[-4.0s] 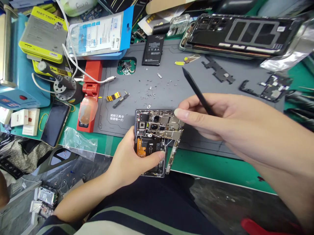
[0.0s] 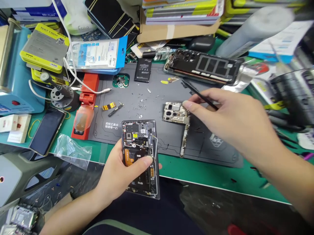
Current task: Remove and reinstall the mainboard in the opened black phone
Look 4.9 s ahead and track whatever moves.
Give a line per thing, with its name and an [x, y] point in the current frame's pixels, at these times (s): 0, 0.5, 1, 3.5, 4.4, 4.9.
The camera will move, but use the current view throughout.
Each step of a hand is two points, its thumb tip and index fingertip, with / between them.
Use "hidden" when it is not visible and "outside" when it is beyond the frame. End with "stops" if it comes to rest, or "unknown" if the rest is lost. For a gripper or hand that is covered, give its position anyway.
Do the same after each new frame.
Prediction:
opened black phone: [140, 157] [145, 164] [150, 160] [153, 158] [151, 156] [150, 155]
black plastic spudger: hidden hidden [193, 150] [186, 151] [182, 147] [180, 145]
left hand: [155, 154]/[142, 146] [162, 164]/[152, 151] [171, 172]/[152, 148] [179, 171]/[155, 146] [173, 170]/[156, 145] [175, 170]/[154, 146]

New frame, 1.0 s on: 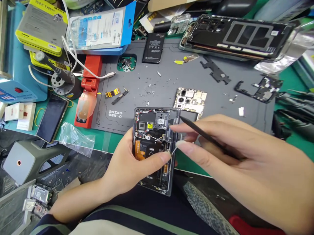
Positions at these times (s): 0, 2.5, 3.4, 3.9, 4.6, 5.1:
black plastic spudger: [209, 138] [198, 139] [194, 135] [192, 133] [192, 132] [188, 133]
left hand: [179, 161]/[158, 136] [189, 161]/[162, 133] [182, 160]/[163, 132] [183, 159]/[160, 133] [185, 168]/[164, 137] [181, 166]/[160, 138]

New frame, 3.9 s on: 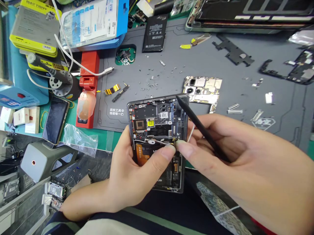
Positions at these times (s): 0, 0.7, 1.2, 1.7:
opened black phone: [159, 143] [161, 149] stops
black plastic spudger: [203, 129] [202, 128] [198, 130] [198, 133]
left hand: [193, 160]/[164, 132] [195, 171]/[169, 136] [190, 169]/[164, 137] [187, 168]/[159, 138]
right hand: [172, 142]/[172, 137] [173, 152]/[181, 142] [173, 153]/[179, 141] [171, 158]/[177, 139]

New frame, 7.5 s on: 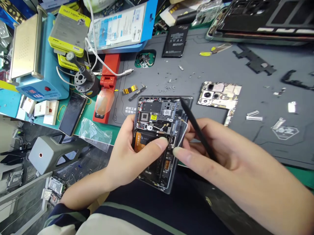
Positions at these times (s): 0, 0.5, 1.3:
opened black phone: [158, 140] [173, 117] [181, 110]
black plastic spudger: hidden [204, 139] [191, 138]
left hand: [179, 143]/[155, 122] [181, 123]/[167, 98] [180, 128]/[175, 125]

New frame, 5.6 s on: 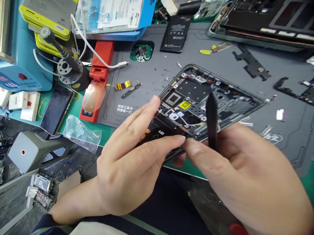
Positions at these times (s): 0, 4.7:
opened black phone: [196, 111] [158, 161]
left hand: [161, 142]/[177, 138] [174, 152]/[161, 146]

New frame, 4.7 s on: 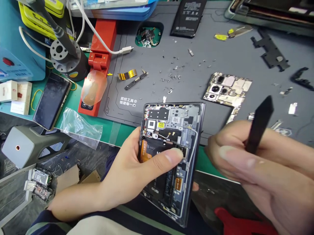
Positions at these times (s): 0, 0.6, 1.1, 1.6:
opened black phone: [168, 159] [159, 149] [165, 142] [164, 139]
black plastic spudger: hidden outside [286, 127] [274, 111]
left hand: [189, 149]/[170, 141] [182, 137]/[160, 136] [196, 133]/[164, 132] [184, 131]/[161, 129]

